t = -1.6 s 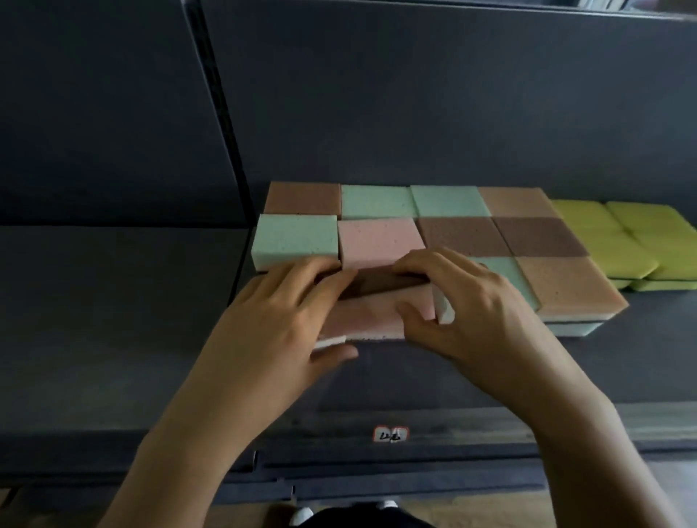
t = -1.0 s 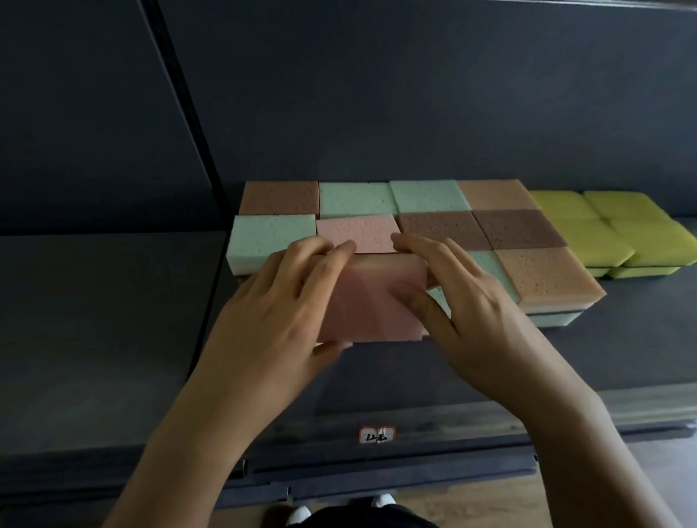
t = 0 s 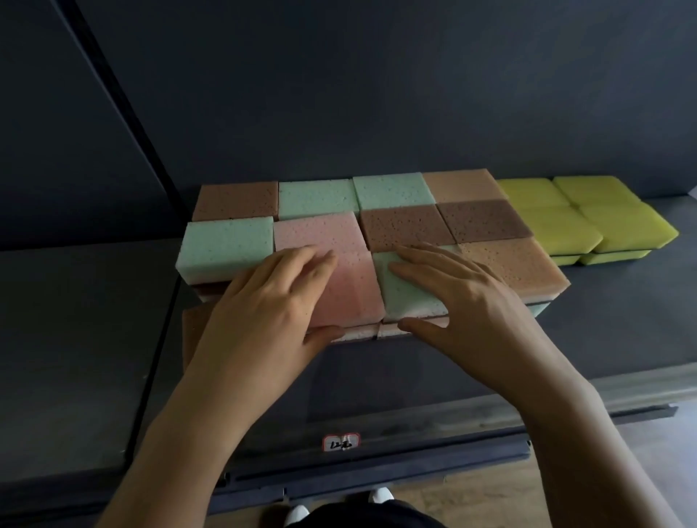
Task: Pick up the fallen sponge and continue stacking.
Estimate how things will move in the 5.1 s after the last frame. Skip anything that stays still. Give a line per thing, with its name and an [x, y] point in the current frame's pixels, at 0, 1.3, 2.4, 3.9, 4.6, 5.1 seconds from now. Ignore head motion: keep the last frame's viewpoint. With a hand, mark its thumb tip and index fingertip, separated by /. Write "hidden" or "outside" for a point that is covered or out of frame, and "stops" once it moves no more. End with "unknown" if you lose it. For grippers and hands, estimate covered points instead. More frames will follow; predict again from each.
left hand: [331, 334]/[324, 257] [334, 336]/[339, 253] [243, 360]/[257, 311] [317, 336]/[311, 274] outside outside
right hand: [402, 326]/[395, 261] [392, 329]/[388, 261] [308, 338]/[276, 267] [371, 316]/[366, 259] outside outside

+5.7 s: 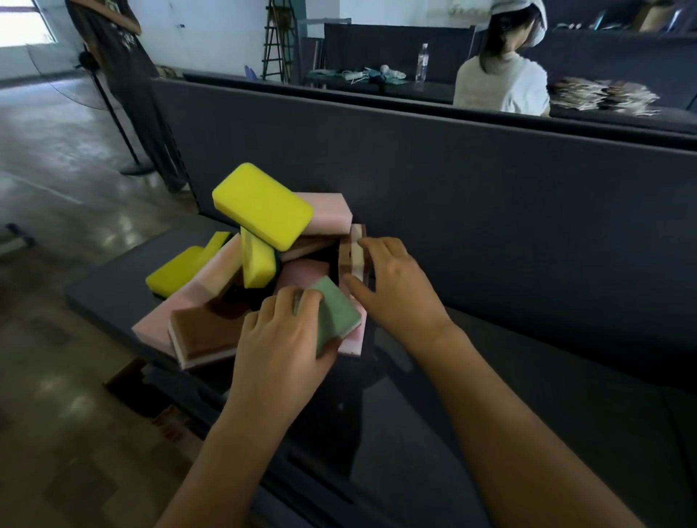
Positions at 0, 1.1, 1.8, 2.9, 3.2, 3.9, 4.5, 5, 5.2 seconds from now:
brown layered sponge: [352, 256] [689, 448] outside outside outside outside outside stops
mint green sponge: [327, 312] [548, 454] [515, 449] [515, 449] [515, 449] [515, 449] [515, 449] [544, 460] [552, 463]
left hand: [335, 350]/[315, 307] [570, 520]/[561, 447] outside outside outside outside outside outside/[605, 440] outside/[581, 419]
right hand: [347, 277]/[361, 243] outside outside outside outside outside outside outside outside

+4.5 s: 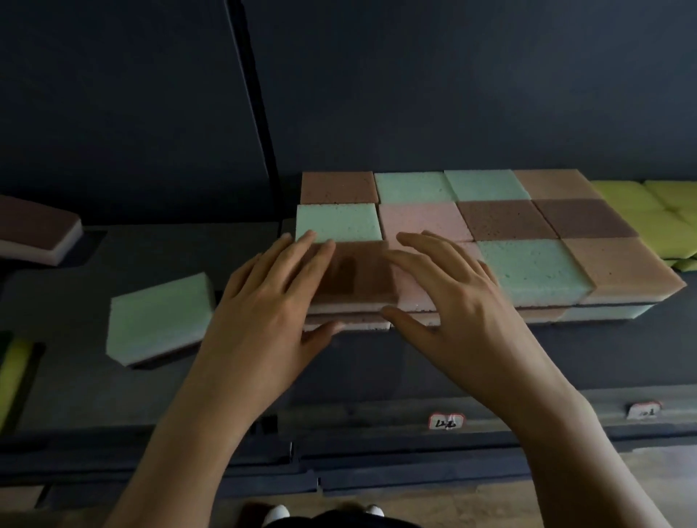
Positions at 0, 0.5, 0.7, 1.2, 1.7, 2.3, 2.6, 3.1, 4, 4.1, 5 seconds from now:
mint green sponge: [161, 319] [190, 317] [192, 315] [195, 329] [322, 374] [602, 425] [619, 414] [621, 393] [617, 345] [621, 343] [624, 341]
left hand: [337, 327]/[323, 246] [174, 352]/[145, 276] [171, 355]/[141, 268] [132, 380]/[129, 298] [291, 448]/[278, 338] [623, 513]/[598, 384] [670, 498]/[623, 371] [618, 445]/[603, 340] [592, 305]/[610, 280] [592, 307]/[607, 281] [632, 375]/[624, 346]
right hand: [386, 311]/[387, 250] [192, 333]/[185, 272] [177, 342]/[174, 283] [165, 363]/[167, 293] [310, 437]/[311, 346] [677, 511]/[673, 411] [662, 484]/[659, 404] [644, 442]/[631, 370] [653, 383]/[630, 335] [653, 377]/[630, 333] [690, 382]/[668, 344]

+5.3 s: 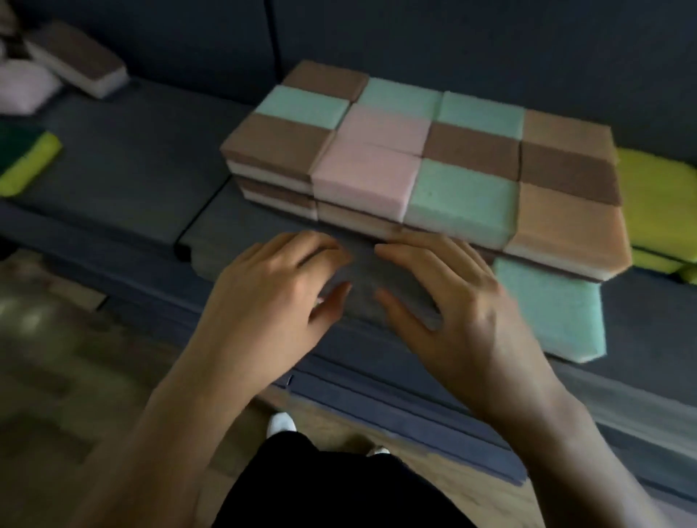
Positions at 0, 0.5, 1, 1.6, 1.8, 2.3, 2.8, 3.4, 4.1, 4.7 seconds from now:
yellow sponge with green pad: [24, 158] [24, 158] [44, 150] [42, 121] [51, 118] [175, 152] [238, 194] [202, 191] stops
pink sponge with brown pad: [76, 58] [76, 58] [76, 58] [74, 53] [63, 37] [159, 61] [217, 91] [272, 148] [329, 236] [311, 257]
left hand: [342, 283]/[344, 261] [63, 214]/[55, 186] [24, 141]/[12, 131] [7, 121]/outside [4, 112]/[3, 73] [126, 146]/[140, 102] [201, 196]/[212, 154] [238, 195]/[249, 112] [290, 270]/[307, 179] [286, 294]/[315, 199]
right hand: [386, 291]/[386, 250] [83, 186]/[84, 146] outside/[10, 77] [75, 76]/[84, 39] [61, 55]/[72, 18] [158, 98]/[170, 38] [213, 138]/[231, 72] [271, 200]/[291, 127] [318, 267]/[355, 213] [338, 252]/[381, 229]

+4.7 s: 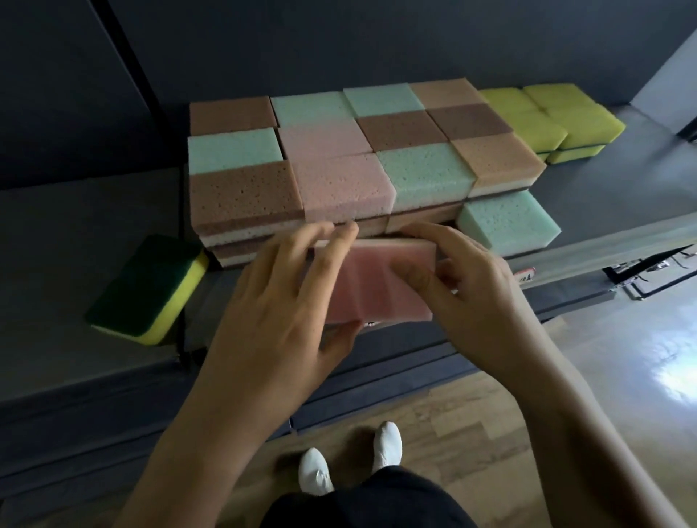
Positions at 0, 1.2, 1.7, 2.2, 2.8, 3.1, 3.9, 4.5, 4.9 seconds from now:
yellow sponge with green pad: [148, 288] [148, 288] [148, 288] [148, 288] [148, 288] [148, 288] [148, 288] [169, 297] [304, 307]
pink sponge with brown pad: [376, 280] [459, 238] [458, 237] [454, 235] [447, 235] [448, 236] [443, 240] stops
left hand: [358, 326]/[342, 229] [455, 275]/[433, 220] [452, 276]/[442, 234] [451, 268]/[450, 240] [446, 266]/[446, 248] [454, 268]/[450, 249] [202, 315]/[166, 285] [153, 346]/[108, 294] [308, 371]/[282, 296]
right hand: [400, 261]/[400, 227] [506, 251]/[493, 226] [511, 249]/[493, 227] [507, 250]/[492, 228] [507, 247]/[494, 228] [504, 252]/[493, 229] [273, 294]/[253, 267] [210, 312]/[186, 282] [346, 333]/[326, 270]

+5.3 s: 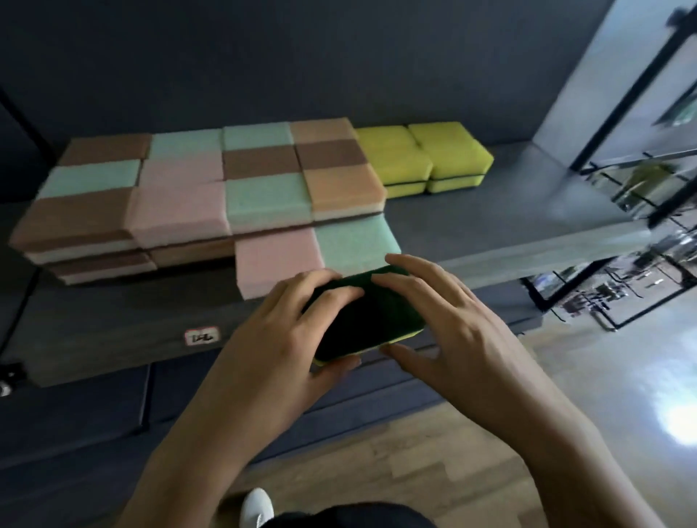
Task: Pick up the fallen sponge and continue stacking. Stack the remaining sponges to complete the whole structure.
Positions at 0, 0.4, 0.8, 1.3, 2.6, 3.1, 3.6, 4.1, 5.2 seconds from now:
yellow sponge with green pad: [366, 312] [466, 288] [457, 236] [460, 211] [425, 214] [414, 214] [401, 207] [410, 201] hidden
left hand: [353, 364]/[359, 291] [450, 322]/[453, 268] [434, 247]/[438, 210] [439, 241]/[440, 181] [411, 234]/[399, 218] [400, 239]/[383, 228] [402, 238]/[385, 230] [403, 244]/[383, 236] outside
right hand: [384, 353]/[377, 276] [489, 314]/[486, 257] [475, 243]/[469, 214] [480, 193]/[468, 177] [431, 234]/[419, 206] [415, 233]/[403, 212] [401, 224]/[390, 207] [415, 224]/[404, 202] outside

